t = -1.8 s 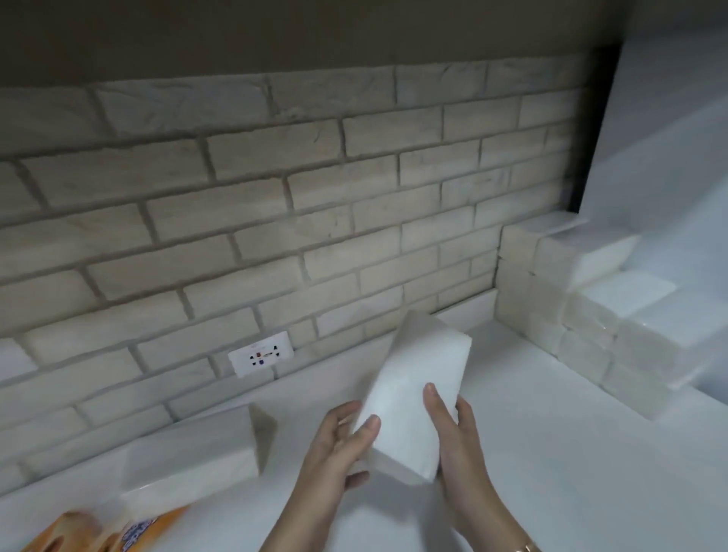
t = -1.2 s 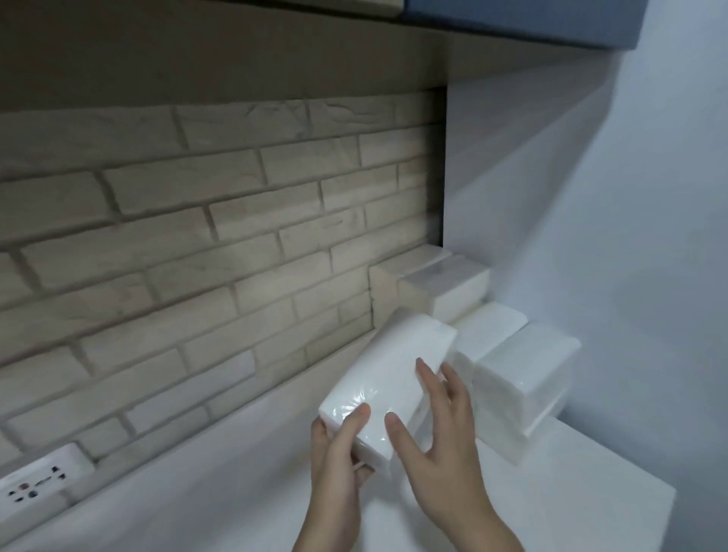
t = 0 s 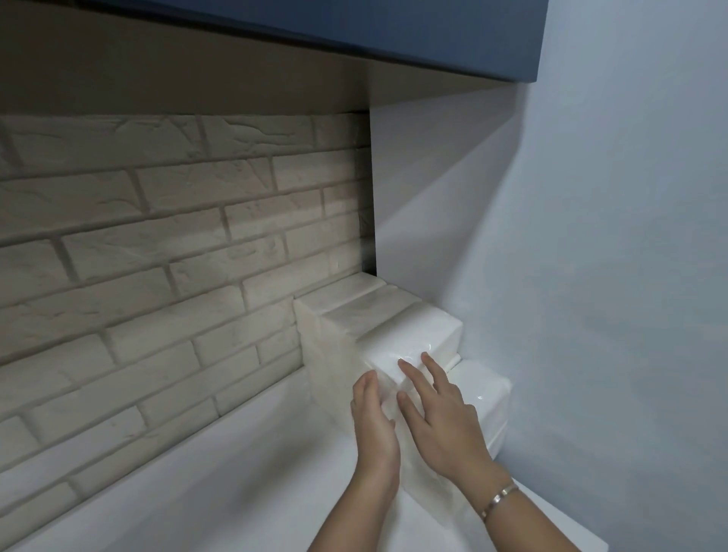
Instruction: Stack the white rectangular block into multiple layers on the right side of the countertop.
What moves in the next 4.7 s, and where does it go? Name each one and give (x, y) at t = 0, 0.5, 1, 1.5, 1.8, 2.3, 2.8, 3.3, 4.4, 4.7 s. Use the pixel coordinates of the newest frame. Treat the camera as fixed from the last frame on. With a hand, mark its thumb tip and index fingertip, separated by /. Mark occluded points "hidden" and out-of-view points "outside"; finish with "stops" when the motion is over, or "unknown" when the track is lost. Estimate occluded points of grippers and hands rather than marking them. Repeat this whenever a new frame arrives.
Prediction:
white wrapped rectangular block: outside outside outside outside outside outside outside outside (351, 544) (425, 424)
left hand: (373, 378)/(381, 369) (374, 379)/(396, 384) (281, 513)/(286, 515) outside outside outside outside unknown
right hand: (403, 392)/(402, 359) (401, 384)/(401, 354) (339, 479)/(335, 442) outside outside outside outside outside outside/(392, 498) (430, 471)/(425, 420)

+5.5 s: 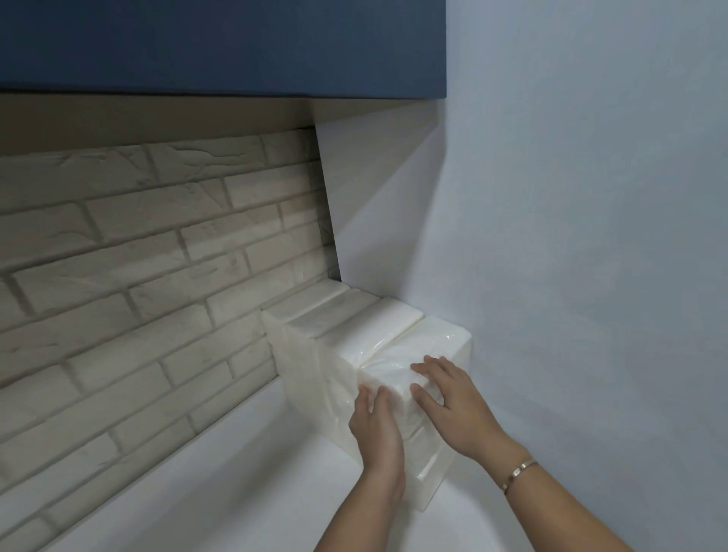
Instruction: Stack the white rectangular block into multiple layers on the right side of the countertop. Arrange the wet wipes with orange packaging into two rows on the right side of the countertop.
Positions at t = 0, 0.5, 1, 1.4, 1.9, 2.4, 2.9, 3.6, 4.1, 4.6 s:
white wrapped rectangular block: (415, 359) (422, 359) (445, 347) (445, 347) (445, 347) (445, 347) (445, 347) (445, 347) (445, 347) hidden
orange wet wipes pack: hidden hidden hidden hidden hidden hidden hidden outside outside (150, 550)
left hand: (384, 391)/(368, 383) (355, 417)/(354, 409) outside outside unknown
right hand: (414, 387)/(411, 367) (405, 366)/(407, 366) outside outside unknown

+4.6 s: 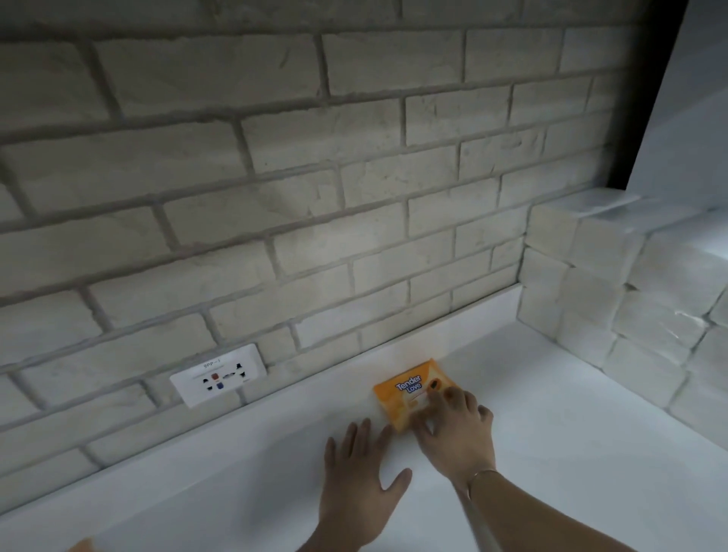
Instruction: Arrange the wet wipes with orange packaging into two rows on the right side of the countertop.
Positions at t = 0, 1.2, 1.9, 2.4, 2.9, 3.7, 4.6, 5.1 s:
orange wet wipes pack: hidden outside outside outside (349, 469) (351, 426) stops
left hand: (408, 482)/(390, 448) outside outside outside outside/(323, 517) (343, 501)/(328, 467) outside outside
right hand: (420, 422)/(430, 402) outside outside outside (357, 520)/(349, 481) (347, 474)/(355, 435) outside outside

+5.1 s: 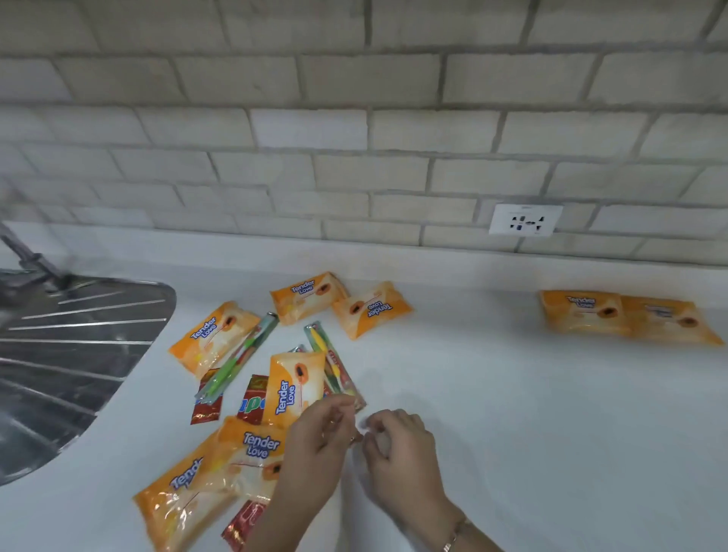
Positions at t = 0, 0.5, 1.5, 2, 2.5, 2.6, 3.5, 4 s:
orange wet wipes pack: (253, 458) (269, 456) (437, 425) (556, 424) (595, 416) (604, 410) (692, 362) (681, 358)
left hand: (348, 417)/(356, 406) (226, 473)/(215, 454) (427, 435)/(430, 425) (559, 448)/(551, 423) (606, 464)/(598, 429) (613, 479)/(597, 446) (711, 401)/(689, 363) (700, 409)/(671, 380)
right hand: (369, 439)/(364, 435) (284, 472)/(300, 459) (492, 447)/(489, 425) (621, 458)/(615, 443) (648, 473)/(639, 437) (657, 470)/(652, 429) outside (714, 402)/(709, 380)

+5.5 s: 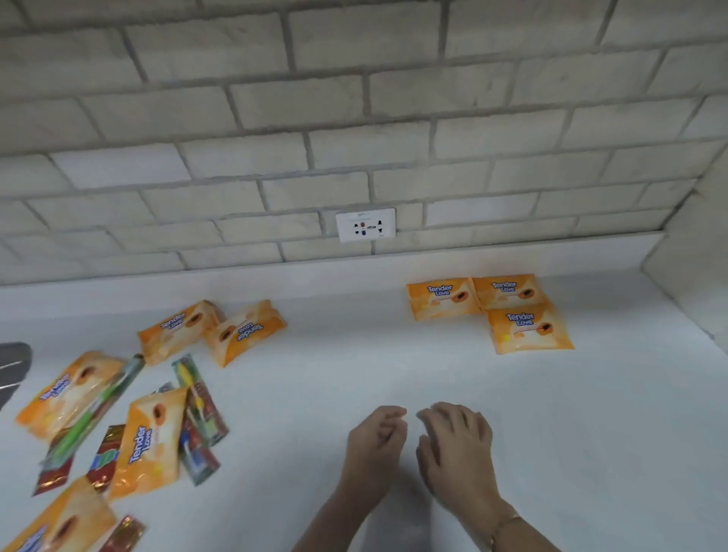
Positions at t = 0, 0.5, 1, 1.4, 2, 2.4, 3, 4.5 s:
orange wet wipes pack: (149, 442) (149, 442) (148, 432) (140, 435) (280, 407) (398, 412) (450, 361) (446, 355)
left hand: (395, 429)/(403, 421) (194, 481)/(199, 472) (176, 444)/(123, 425) (162, 452)/(99, 420) (281, 414)/(255, 386) (376, 429)/(387, 415) (444, 415)/(435, 394) (449, 372)/(446, 365)
right hand: (422, 446)/(417, 425) (264, 481)/(258, 459) (214, 497)/(209, 470) (219, 497)/(212, 472) (343, 440)/(341, 416) (420, 436)/(415, 425) (469, 402)/(461, 385) (466, 371)/(466, 355)

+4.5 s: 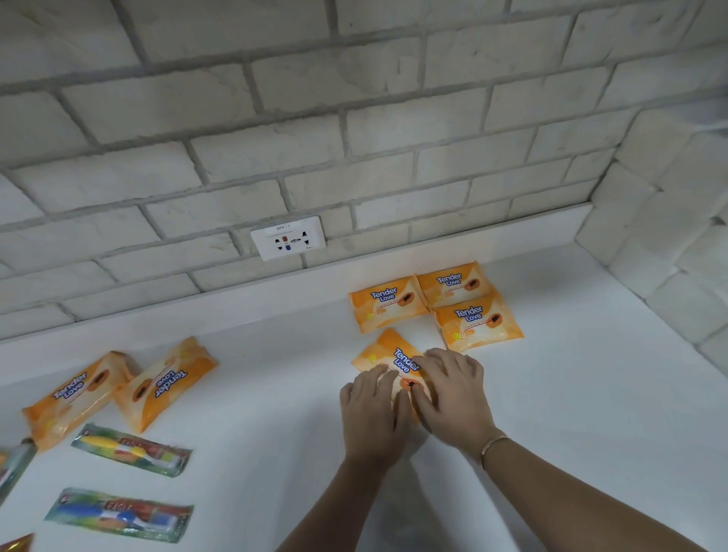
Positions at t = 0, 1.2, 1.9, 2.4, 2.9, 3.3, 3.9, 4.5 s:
orange wet wipes pack: (396, 369) (402, 343) stops
left hand: (399, 392)/(396, 382) (411, 383)/(396, 361) (402, 382)/(394, 362) (331, 388)/(340, 379) (154, 472)/(157, 463) outside outside outside
right hand: (417, 386)/(416, 366) (425, 375)/(425, 364) (432, 377)/(431, 358) (391, 376)/(394, 345) (222, 457)/(224, 411) outside/(40, 522) outside outside

